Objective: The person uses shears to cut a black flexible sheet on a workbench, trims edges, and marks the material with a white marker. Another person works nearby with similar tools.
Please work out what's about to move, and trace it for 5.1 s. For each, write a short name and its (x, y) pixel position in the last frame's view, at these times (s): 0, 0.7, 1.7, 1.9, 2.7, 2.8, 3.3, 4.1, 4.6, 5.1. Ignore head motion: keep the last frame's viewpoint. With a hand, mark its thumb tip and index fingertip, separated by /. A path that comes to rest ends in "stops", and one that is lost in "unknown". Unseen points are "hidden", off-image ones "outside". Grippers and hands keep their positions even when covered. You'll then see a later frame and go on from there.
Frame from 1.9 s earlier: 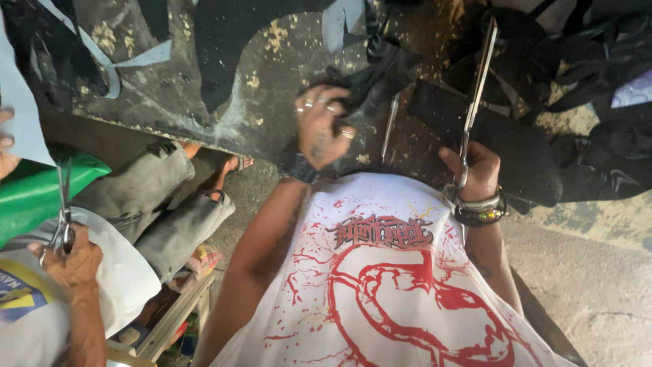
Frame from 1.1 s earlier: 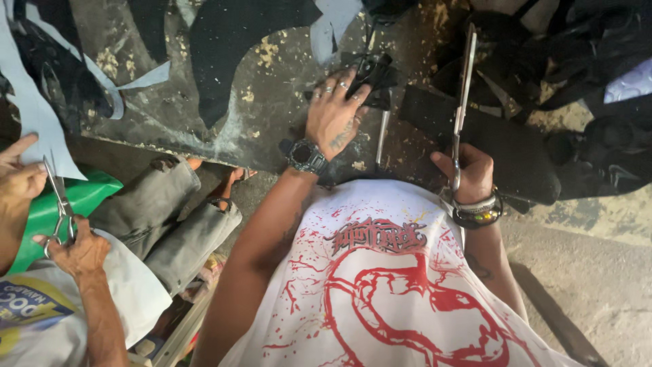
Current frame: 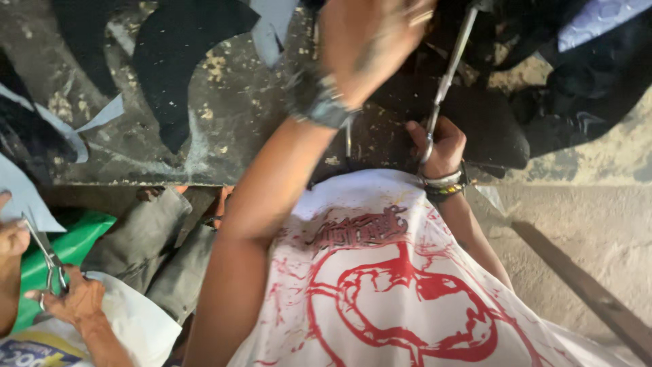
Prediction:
large metal shears: (443, 90) (489, 110) (559, 82) (557, 79) (540, 81) stops
black flexible sheet: (469, 122) (425, 91) (347, 58) (348, 58) (331, 64) (326, 66) (346, 96) (335, 86) (374, 81) (372, 73)
white marker pen: (348, 138) (348, 138) (348, 138) (348, 138) (348, 138) (348, 138) (348, 138) (343, 135) (376, 145) hidden
right hand: (410, 124)/(420, 132) (443, 135)/(453, 138) (522, 104)/(524, 124) (520, 110)/(522, 124) (454, 70)/(473, 24) (449, 64)/(460, 21) (486, 111)/(490, 101) (461, 110)/(466, 114) (399, 150)/(398, 144) (508, 127)/(525, 134)

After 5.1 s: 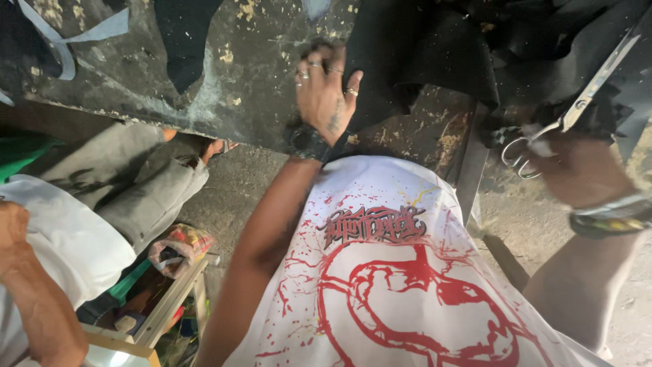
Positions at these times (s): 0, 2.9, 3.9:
black flexible sheet: (413, 56) (384, 75) (377, 100)
white marker pen: hidden (564, 95) (461, 66)
grey crescent template: (316, 8) outside (370, 52)
left hand: (357, 71)/(341, 48) outside (244, 113)/(240, 120)
right hand: (524, 144)/(538, 155) (555, 105)/(569, 104) (447, 81)/(461, 77)

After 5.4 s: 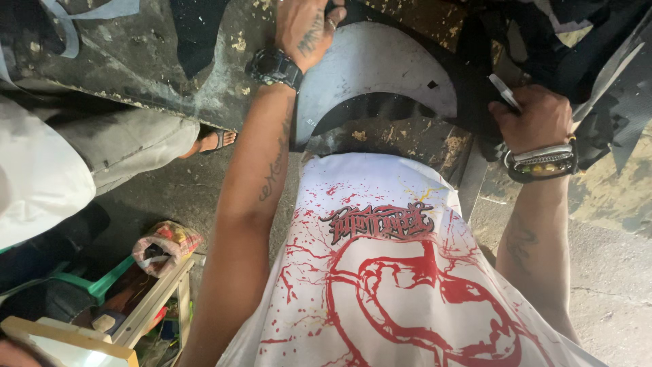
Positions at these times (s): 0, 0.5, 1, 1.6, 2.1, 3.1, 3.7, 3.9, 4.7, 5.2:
black flexible sheet: (385, 106) (384, 106) (396, 87) (325, 74) (324, 76) (358, 65) (355, 64) stops
white marker pen: (505, 93) (505, 91) (502, 81) (514, 64) (521, 57) (476, 69) stops
right hand: (497, 106)/(508, 100) (497, 104)/(508, 101) (496, 96)/(508, 96) (501, 87)/(518, 83) (503, 81)/(524, 70) (463, 90)/(465, 81) (463, 90)/(460, 78) stops

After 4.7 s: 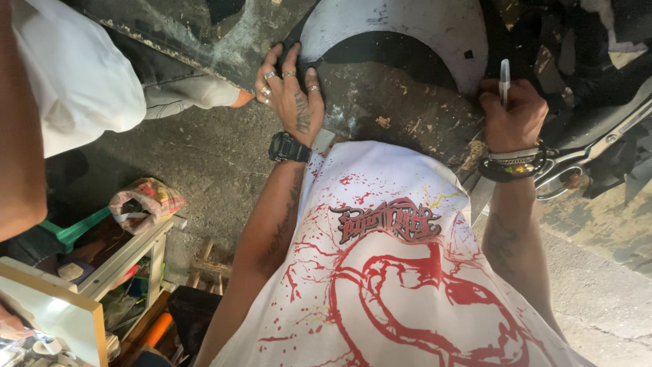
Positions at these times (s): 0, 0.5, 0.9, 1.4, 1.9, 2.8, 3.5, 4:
black flexible sheet: (385, 48) (384, 46) (386, 45) (386, 45) (303, 64) stops
white marker pen: (504, 84) (508, 79) (512, 67) (517, 67) (584, 98) (516, 19) (336, 19) hidden
left hand: (312, 72)/(297, 44) (312, 71)/(299, 44) (311, 72)/(299, 45) (313, 72)/(295, 43) (393, 79)/(387, 34) (449, 60)/outside (460, 71)/(439, 21) (457, 75)/(437, 33)
right hand: (489, 99)/(489, 82) (487, 98)/(489, 80) (489, 94)/(487, 81) (493, 93)/(488, 77) (537, 91)/(523, 82) (463, 21)/(461, 15) (319, 38)/(322, 32) unknown

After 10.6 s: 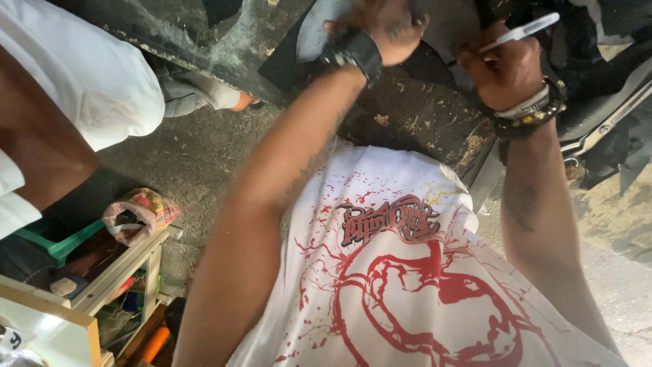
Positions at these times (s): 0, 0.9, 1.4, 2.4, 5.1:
white marker pen: (512, 36) (519, 63) (525, 76) (536, 76) hidden
right hand: (466, 45)/(473, 48) (474, 70)/(478, 70) (481, 80)/(476, 77) (493, 83)/(486, 80) outside

